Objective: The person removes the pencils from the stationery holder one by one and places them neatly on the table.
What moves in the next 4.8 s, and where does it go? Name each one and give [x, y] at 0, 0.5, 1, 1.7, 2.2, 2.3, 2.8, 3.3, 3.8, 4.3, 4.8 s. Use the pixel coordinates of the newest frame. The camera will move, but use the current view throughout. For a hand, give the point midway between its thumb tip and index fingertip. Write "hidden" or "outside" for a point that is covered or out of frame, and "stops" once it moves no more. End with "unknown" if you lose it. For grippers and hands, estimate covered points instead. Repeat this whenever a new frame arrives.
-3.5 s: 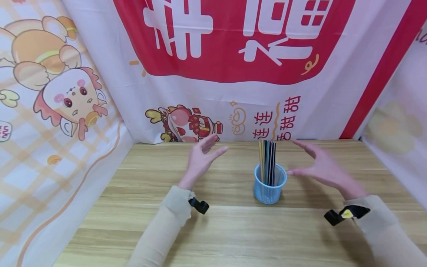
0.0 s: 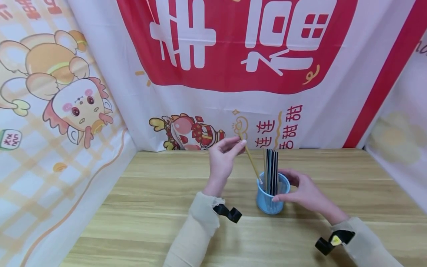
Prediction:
yellow pencil: [249, 154] [235, 146] [231, 148] [237, 156] [241, 168] [241, 171] [241, 175] [241, 175] [242, 176] [242, 181] [242, 181]
left hand: [240, 140] [226, 134] [224, 133] [233, 143] [235, 154] [235, 156] [237, 162] [238, 163] [238, 164] [237, 155] [241, 145]

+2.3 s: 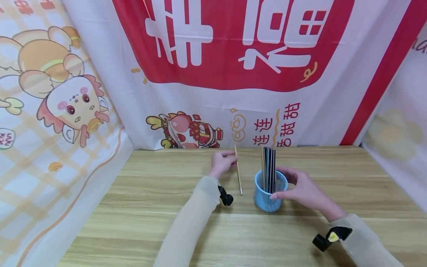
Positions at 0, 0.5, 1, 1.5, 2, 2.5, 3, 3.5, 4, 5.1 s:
yellow pencil: [238, 170] [237, 173] [237, 174] [238, 175] [238, 181] stops
left hand: [233, 155] [235, 160] [236, 162] [236, 162] [234, 153] [239, 143] [249, 153] [255, 166] [260, 167] [259, 165]

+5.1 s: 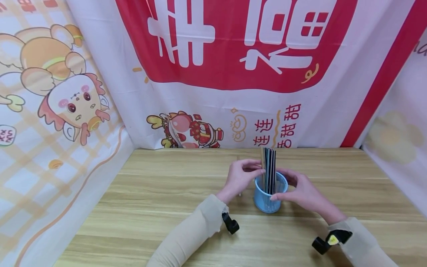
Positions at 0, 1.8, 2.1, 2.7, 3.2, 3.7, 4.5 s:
yellow pencil: [263, 171] [256, 162] [253, 160] [239, 148] [230, 146] [228, 150] [230, 159]
left hand: [260, 165] [251, 154] [247, 150] [234, 140] [226, 137] [224, 140] [227, 149]

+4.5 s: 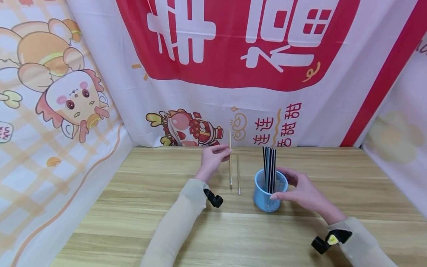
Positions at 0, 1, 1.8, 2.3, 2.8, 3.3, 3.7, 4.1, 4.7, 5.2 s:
yellow pencil: [230, 158] [232, 171] [232, 174] [231, 175] [230, 176] [230, 183] stops
left hand: [227, 148] [230, 162] [231, 165] [230, 164] [228, 164] [229, 152] [237, 149] [248, 156] [259, 162] [261, 161]

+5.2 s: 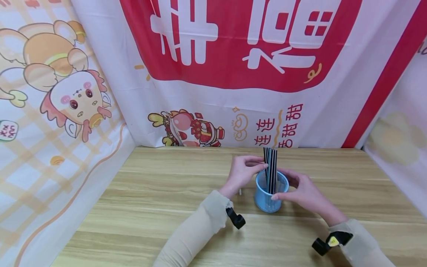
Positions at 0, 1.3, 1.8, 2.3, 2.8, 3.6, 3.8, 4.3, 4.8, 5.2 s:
black pencil: hidden [267, 171] [264, 169] [261, 165] [257, 160] [242, 148] [239, 147] [228, 148] [224, 154] [225, 160]
left hand: [262, 161] [263, 160] [260, 157] [258, 151] [253, 145] [233, 133] [229, 131] [221, 133] [219, 140] [221, 145]

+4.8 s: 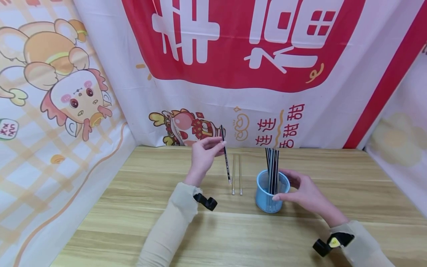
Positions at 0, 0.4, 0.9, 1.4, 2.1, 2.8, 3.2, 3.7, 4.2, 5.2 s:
black pencil: [225, 154] [226, 160] [228, 161] [226, 163] [227, 171] [228, 173] [227, 173] [227, 174] [227, 178] [227, 178]
left hand: [220, 140] [222, 145] [225, 146] [224, 150] [226, 158] [226, 161] [226, 161] [225, 160] [222, 150] [241, 150]

